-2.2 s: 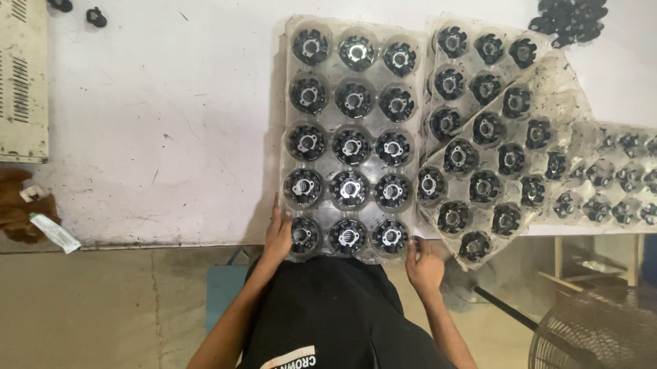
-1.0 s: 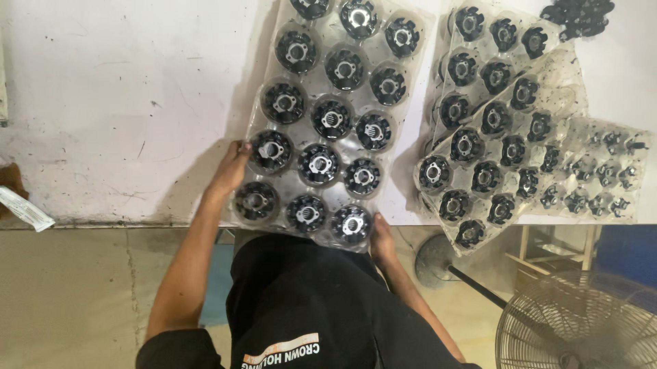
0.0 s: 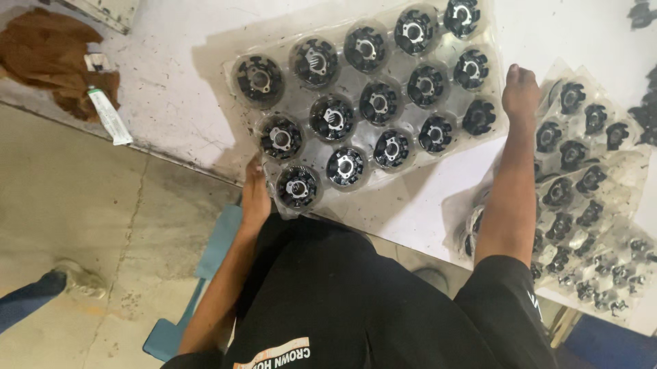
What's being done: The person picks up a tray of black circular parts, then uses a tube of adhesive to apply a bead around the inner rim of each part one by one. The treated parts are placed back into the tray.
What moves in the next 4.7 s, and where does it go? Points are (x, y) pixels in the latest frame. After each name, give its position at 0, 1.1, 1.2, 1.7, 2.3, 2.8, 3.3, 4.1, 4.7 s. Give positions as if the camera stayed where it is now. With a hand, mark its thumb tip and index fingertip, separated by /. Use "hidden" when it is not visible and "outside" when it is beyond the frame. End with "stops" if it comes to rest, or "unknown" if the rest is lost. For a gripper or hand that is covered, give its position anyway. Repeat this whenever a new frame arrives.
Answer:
clear plastic tray of black circular parts: (378, 103) (358, 102) (358, 102) (341, 115) (348, 117) (348, 113) (344, 117) (319, 134) (321, 132)
left hand: (262, 167)/(258, 152) (249, 168)/(241, 151) (243, 159)/(237, 143) (202, 59)/(216, 58) (205, 39)/(220, 53) (231, 16)/(228, 19) (271, 77)/(277, 87) (220, 90)/(237, 102) (196, 69)/(218, 85)
right hand: (516, 51)/(516, 58) (469, 40)/(464, 77) (472, 49)/(467, 84) (447, 158)/(433, 176) (471, 159)/(459, 152) (466, 122)/(472, 112) (444, 131)/(436, 123) (440, 124)/(420, 118) (436, 138)/(416, 129)

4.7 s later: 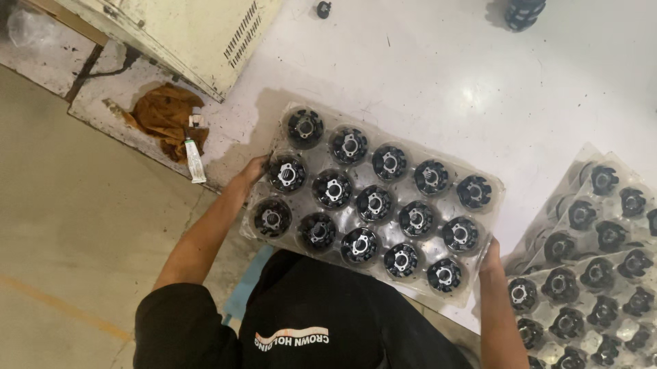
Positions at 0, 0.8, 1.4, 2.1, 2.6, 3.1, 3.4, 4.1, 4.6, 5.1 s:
clear plastic tray of black circular parts: (374, 203) (374, 216) (351, 213) (144, 210) outside outside outside outside outside outside
left hand: (280, 146)/(294, 158) (280, 173)/(300, 182) (241, 199)/(270, 201) (31, 258)/(72, 241) outside outside outside outside unknown
right hand: (482, 219)/(462, 209) (484, 229)/(467, 221) (487, 200)/(469, 194) (241, 124)/(228, 130) (14, 80)/(25, 97) outside outside outside outside outside

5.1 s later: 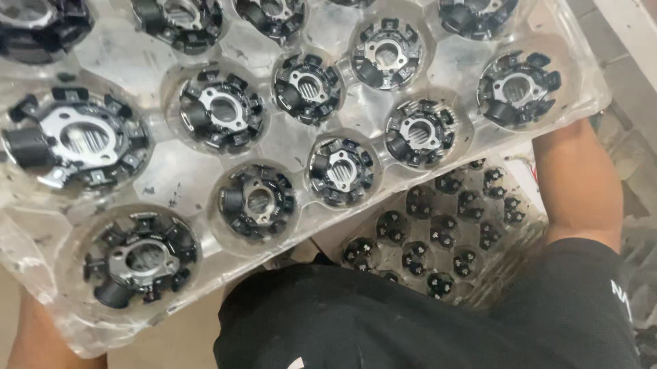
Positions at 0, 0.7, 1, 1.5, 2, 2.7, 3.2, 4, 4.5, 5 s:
clear plastic tray of black circular parts: (307, 88) (310, 77) (311, 62) (307, 21) (236, 11) outside outside hidden hidden hidden
left hand: outside/(41, 43) (11, 133)/(86, 114) (26, 139)/(94, 122) (107, 142)/(149, 127) (35, 123)/(72, 107) outside outside outside outside outside
right hand: (548, 20)/(530, 26) (539, 0)/(524, 6) (534, 100)/(535, 77) (514, 49)/(520, 27) (425, 67)/(444, 36) (17, 310)/(110, 237) outside/(161, 326) outside outside outside

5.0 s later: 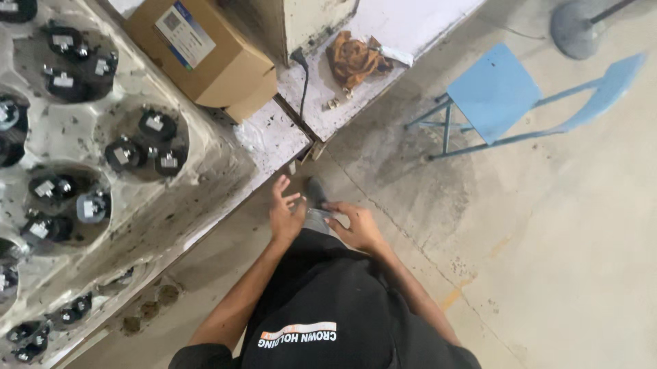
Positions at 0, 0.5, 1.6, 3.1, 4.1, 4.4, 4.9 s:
small translucent nozzle tip: hidden hidden (229, 117) (273, 113) (300, 98) (299, 104) (298, 106)
small metal razor blade: (331, 105) (331, 105) (331, 105) (331, 105) (314, 110) (320, 130) (310, 119)
left hand: (307, 196)/(282, 171) (266, 114)/(223, 106) (238, 118)/(208, 106) (269, 108)/(269, 104) (298, 103)/(297, 100) (299, 106)/(296, 104) (297, 110)/(295, 108)
right hand: (326, 217)/(325, 203) (234, 106)/(230, 104) (221, 117)/(221, 113) (267, 114)/(276, 124) (311, 94)/(307, 79) (317, 110)/(316, 103) (308, 107)/(305, 101)

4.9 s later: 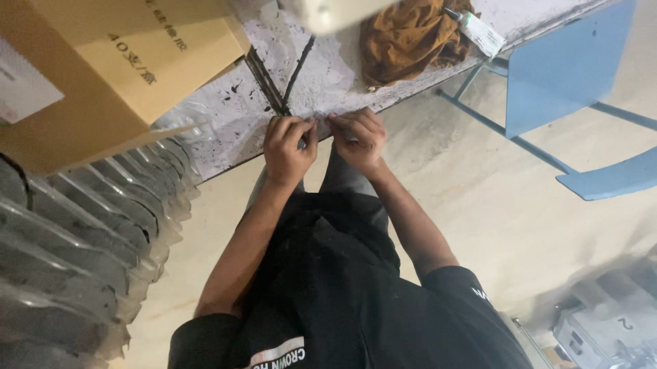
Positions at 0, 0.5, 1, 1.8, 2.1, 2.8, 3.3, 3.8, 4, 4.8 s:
white and blue adhesive tube: (483, 35) (483, 35) (483, 35) (483, 35) (483, 35) (483, 35) (483, 35) (474, 6) (474, 7) (451, 101)
small translucent nozzle tip: (317, 118) (322, 117) (321, 118) (316, 121) (318, 119) (324, 118) (292, 177) (314, 169) (338, 158) (347, 173)
small metal razor blade: (328, 117) (332, 117) (332, 119) (326, 125) (327, 123) (332, 120) (279, 77) (264, 63) stops
left hand: (313, 125)/(310, 124) (323, 120)/(317, 121) (320, 120)/(316, 124) (313, 122)/(310, 127) (315, 122)/(312, 123) (316, 118)/(314, 117) (284, 179)/(282, 184) (316, 176)/(310, 169) (343, 170)/(337, 159) (396, 166)/(371, 174)
right hand: (333, 120)/(333, 117) (339, 117)/(336, 117) (334, 117)/(336, 118) (329, 123)/(329, 124) (330, 121)/(327, 120) (337, 121)/(335, 116) (282, 68)/(279, 53) (445, 12)/outside (452, 22)/outside (450, 101)/(439, 93)

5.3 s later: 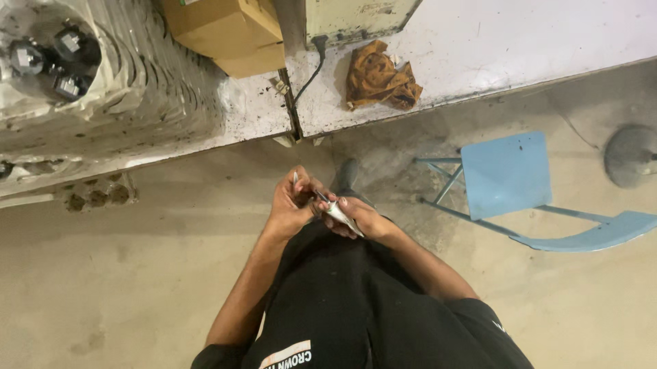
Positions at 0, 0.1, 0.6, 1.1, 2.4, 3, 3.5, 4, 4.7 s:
white and blue adhesive tube: (344, 217) (343, 230) (343, 221) (352, 218) (332, 211) (335, 226) (357, 205) (404, 195) (453, 175)
small translucent nozzle tip: (296, 177) (298, 187) (299, 202) (309, 205) (301, 196) (312, 212) (334, 189) (356, 182) (399, 163)
left hand: (326, 199)/(301, 191) (325, 215)/(300, 201) (339, 210)/(308, 211) (339, 208)/(320, 211) (294, 197)/(295, 193) (314, 211)/(312, 207) (331, 202)/(312, 161) (365, 182)/(342, 170) (409, 163)/(384, 153)
right hand: (342, 197)/(326, 221) (342, 206)/(325, 227) (343, 221)/(341, 226) (350, 210)/(347, 226) (333, 216)/(331, 203) (326, 228)/(332, 209) (347, 203)/(341, 199) (389, 207)/(383, 188) (428, 183)/(425, 181)

